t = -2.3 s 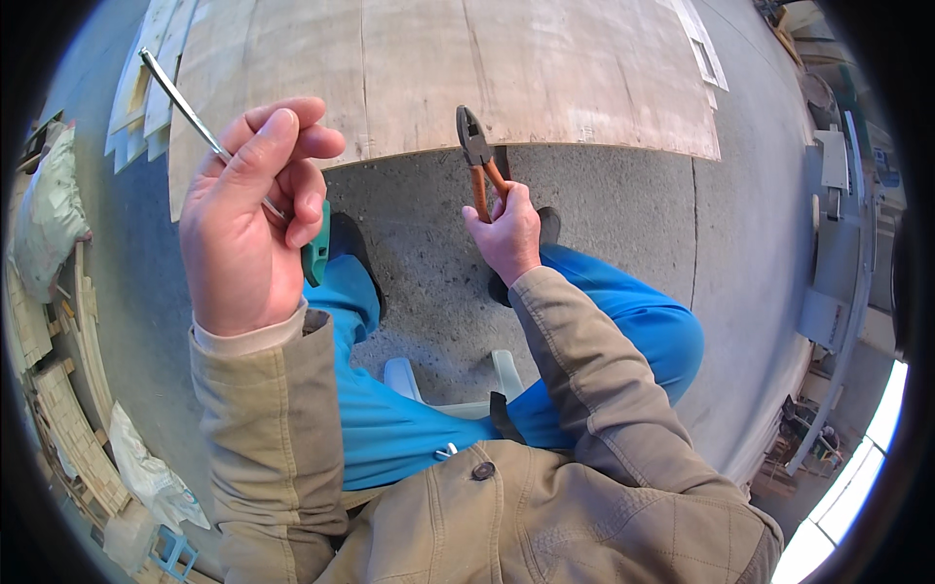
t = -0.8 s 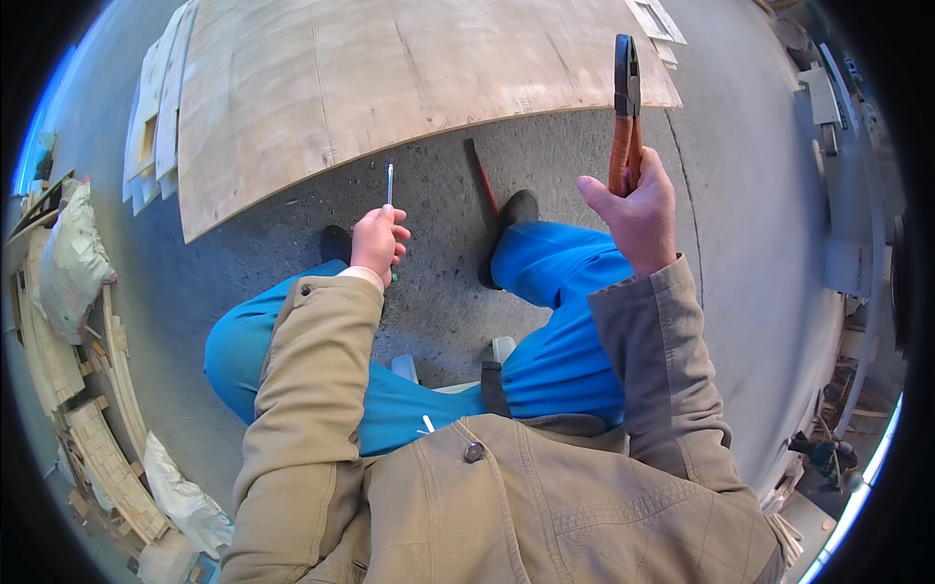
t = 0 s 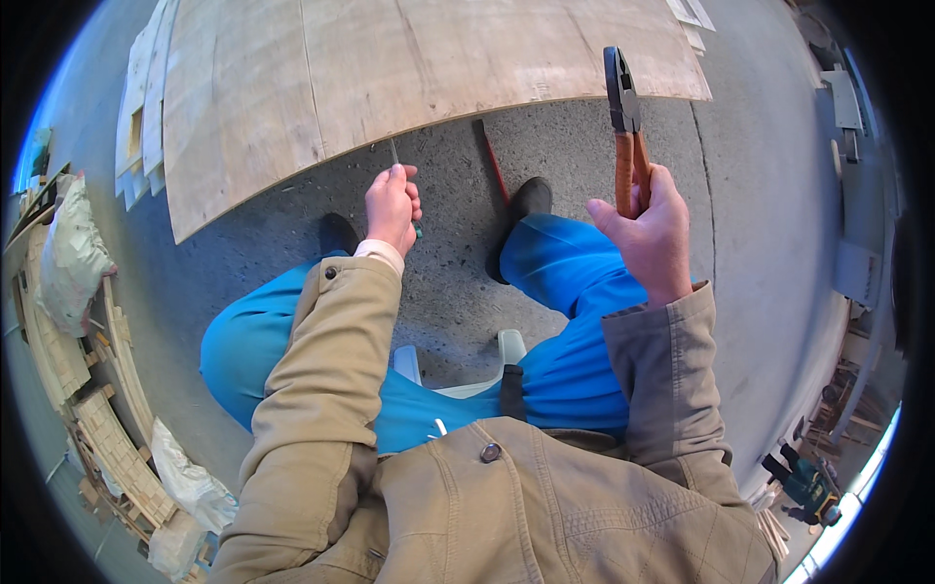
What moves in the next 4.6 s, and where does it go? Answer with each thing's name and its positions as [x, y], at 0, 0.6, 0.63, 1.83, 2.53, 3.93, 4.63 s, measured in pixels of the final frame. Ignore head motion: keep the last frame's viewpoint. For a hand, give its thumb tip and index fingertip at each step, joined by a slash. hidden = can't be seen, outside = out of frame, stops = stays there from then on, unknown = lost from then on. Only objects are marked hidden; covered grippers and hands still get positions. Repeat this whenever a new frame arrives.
green-handled screwdriver: [399, 175] [411, 179] [410, 178] [417, 192] [418, 211] [453, 286] [390, 257]
orange-handled pliers: [628, 134] [455, 143] [452, 144] [424, 155] [445, 178] [502, 176] [510, 163]
left hand: [397, 166]/[414, 173] [410, 170]/[423, 172] [410, 171]/[424, 173] [433, 191]/[441, 204] [433, 213]/[439, 221] [444, 298]/[444, 293] [384, 272]/[385, 271]
right hand: [593, 203]/[622, 183] [503, 183]/[508, 152] [498, 181]/[501, 151] [474, 167]/[468, 146] [501, 190]/[496, 173] [496, 249]/[505, 225] [511, 221]/[531, 201]

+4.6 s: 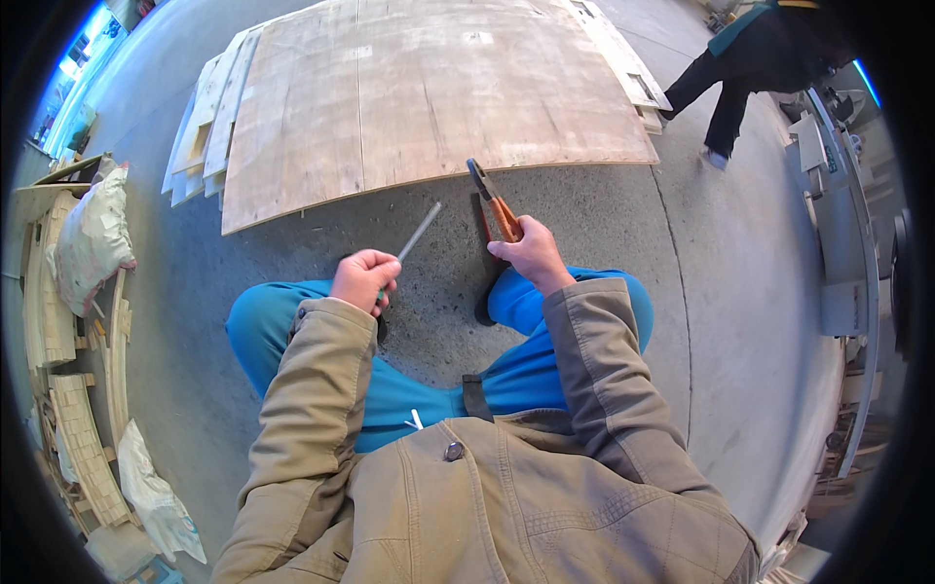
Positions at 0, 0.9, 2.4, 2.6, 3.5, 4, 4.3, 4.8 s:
green-handled screwdriver: [403, 254] [349, 167] [359, 172] [360, 173] [420, 220] [442, 223] stops
orange-handled pliers: [494, 203] [468, 186] [467, 189] [476, 170] [571, 133] [567, 172] [552, 179] [544, 182]
left hand: [398, 263]/[398, 266] [340, 177]/[347, 177] [351, 182]/[358, 181] [352, 182]/[358, 181] [416, 228]/[421, 235] [442, 231]/[447, 237] stops
right hand: [493, 245]/[508, 233] [463, 222]/[486, 215] [470, 222]/[488, 214] [472, 211]/[493, 203] [549, 188]/[572, 182] [551, 223]/[570, 218] [545, 231]/[563, 222] [541, 234]/[559, 224]

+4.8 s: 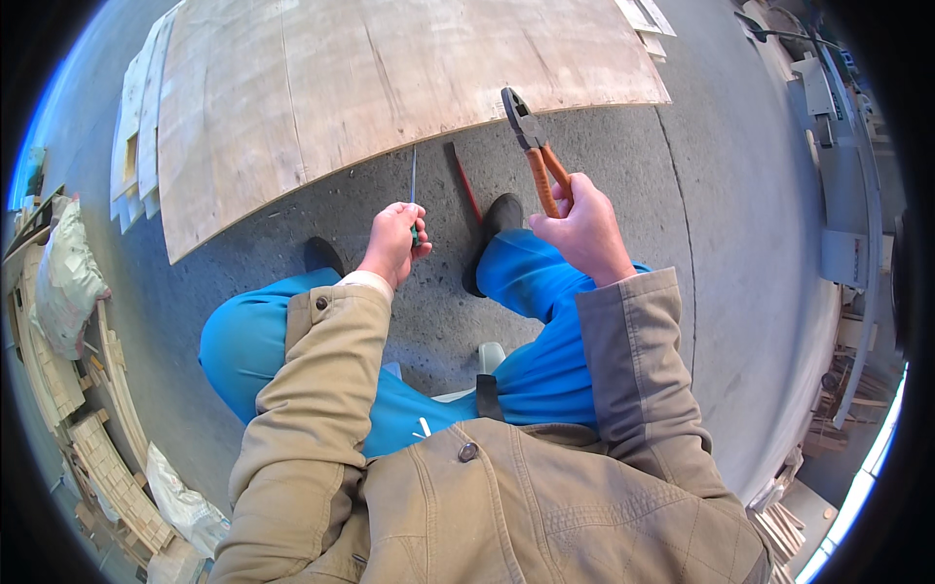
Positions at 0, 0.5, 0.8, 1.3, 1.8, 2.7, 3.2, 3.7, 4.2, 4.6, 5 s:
green-handled screwdriver: [413, 199] [420, 196] [421, 225] [407, 227] [355, 233] [313, 186] [268, 209] [181, 206] [223, 92] [237, 77] [249, 78]
orange-handled pliers: [536, 149] [509, 132] [457, 173] [469, 186] [556, 158] [523, 147] [456, 179] [438, 216] [436, 207] [426, 196] [425, 191]
large plywood sheet: [365, 51] [365, 51] [365, 51] [365, 51] [365, 51] [358, 54] [329, 68] stops
left hand: [414, 207]/[422, 213] [423, 204]/[431, 210] [424, 228]/[432, 232] [413, 233]/[418, 236] [384, 230]/[385, 220] [335, 165]/[341, 168] [287, 188]/[293, 191] [218, 182]/[212, 173] [271, 72]/[261, 60] [284, 46]/[286, 38] [295, 52]/[301, 44]
right hand: [535, 219]/[559, 203] [491, 167]/[504, 134] [491, 200]/[498, 182] [514, 223]/[517, 198] [524, 214]/[535, 207] [506, 207]/[514, 197] [459, 241]/[456, 235] [455, 267]/[450, 267] [469, 252]/[455, 255] [465, 235]/[444, 238] [466, 227]/[441, 228]

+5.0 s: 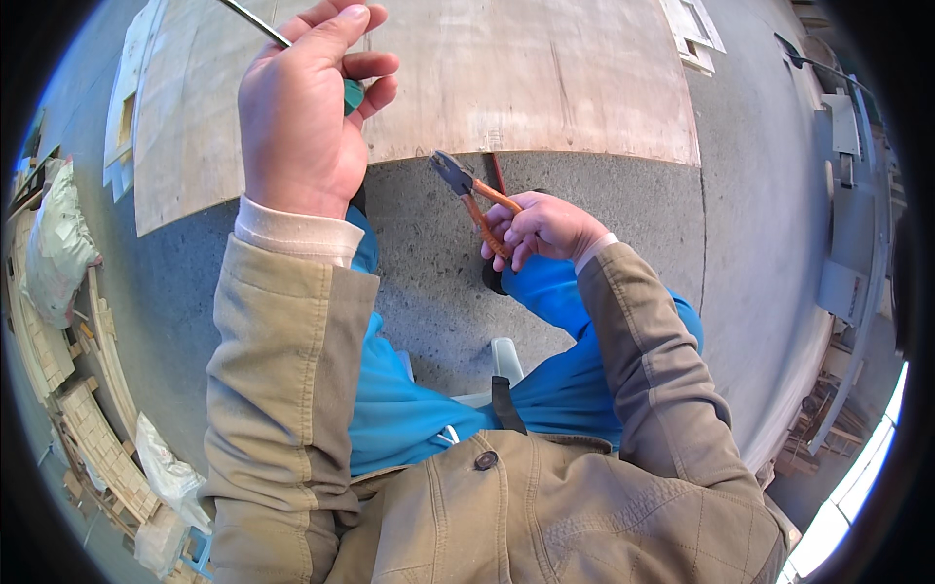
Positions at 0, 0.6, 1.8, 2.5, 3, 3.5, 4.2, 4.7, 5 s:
green-handled screwdriver: [279, 38] [298, 32] [299, 41] [297, 41] [312, 35] [301, 38] [313, 38] [325, 32] [322, 33]
left hand: [352, 10]/[356, 0] [368, 8]/[377, 2] [359, 19]/[376, 13] [356, 19]/[375, 13] [374, 17]/[393, 10] [359, 15]/[382, 9] [374, 18]/[393, 14] [386, 14]/[404, 12] [384, 15]/[402, 10]
right hand: [514, 238]/[482, 231] [507, 236]/[483, 225] [510, 206]/[498, 211] [513, 206]/[507, 212] [503, 210]/[503, 222] [511, 202]/[507, 211] [509, 206]/[503, 214] [512, 193]/[511, 207] [512, 195]/[510, 208]

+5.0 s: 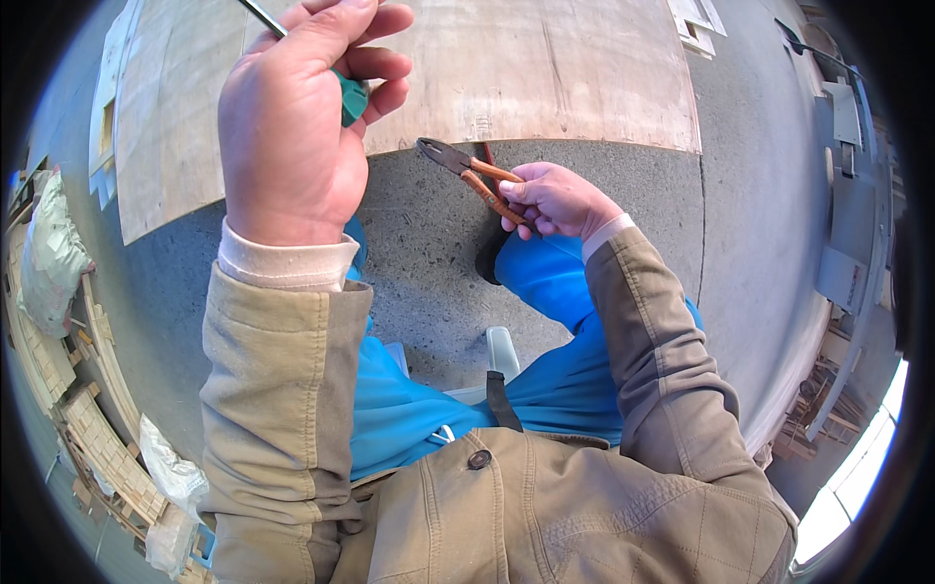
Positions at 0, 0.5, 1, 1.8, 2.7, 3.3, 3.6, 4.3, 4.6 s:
green-handled screwdriver: [278, 31] [256, 37] [246, 44] [250, 41] [238, 120] [193, 142] [166, 159] stops
orange-handled pliers: [469, 169] [469, 174] [472, 167] [475, 167] [450, 167] [436, 172] [439, 160] [429, 152] [417, 156]
left hand: [345, 4]/outside [320, 5]/outside [310, 10]/outside [311, 10]/[342, 1] [177, 38]/[211, 23] [120, 87]/[148, 61] [93, 116]/[123, 83] [88, 118]/[118, 83] [92, 111]/[111, 86]
right hand: [502, 186]/[501, 200] [504, 203]/[502, 207] [515, 194]/[517, 196] [535, 199]/[526, 195] [511, 194]/[508, 198] [482, 200]/[489, 207] [486, 169]/[499, 175] [477, 142]/[468, 147] [470, 146]/[462, 143]

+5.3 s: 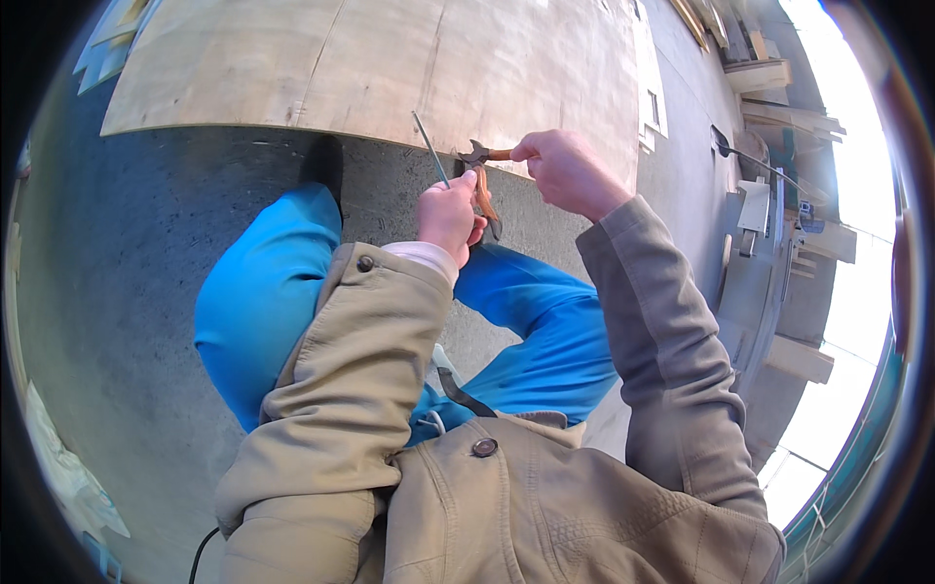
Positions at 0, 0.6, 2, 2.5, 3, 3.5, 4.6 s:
green-handled screwdriver: [443, 175] [450, 175] [449, 172] [453, 166] [455, 165] [464, 167] [542, 213]
orange-handled pliers: [484, 159] [487, 162] [483, 159] [486, 152] [491, 142] [492, 150] [561, 247]
left hand: [468, 173]/[474, 184] [480, 172]/[493, 178] [476, 164]/[492, 169] [483, 158]/[498, 163] [487, 157]/[496, 161] [499, 154]/[508, 163] [553, 253]/[557, 245]
right hand: [533, 158]/[519, 158] [500, 196]/[511, 163] [508, 198]/[510, 166] [517, 176]/[517, 153] [537, 149]/[530, 123] [545, 183]/[530, 143] [526, 316]/[522, 283]

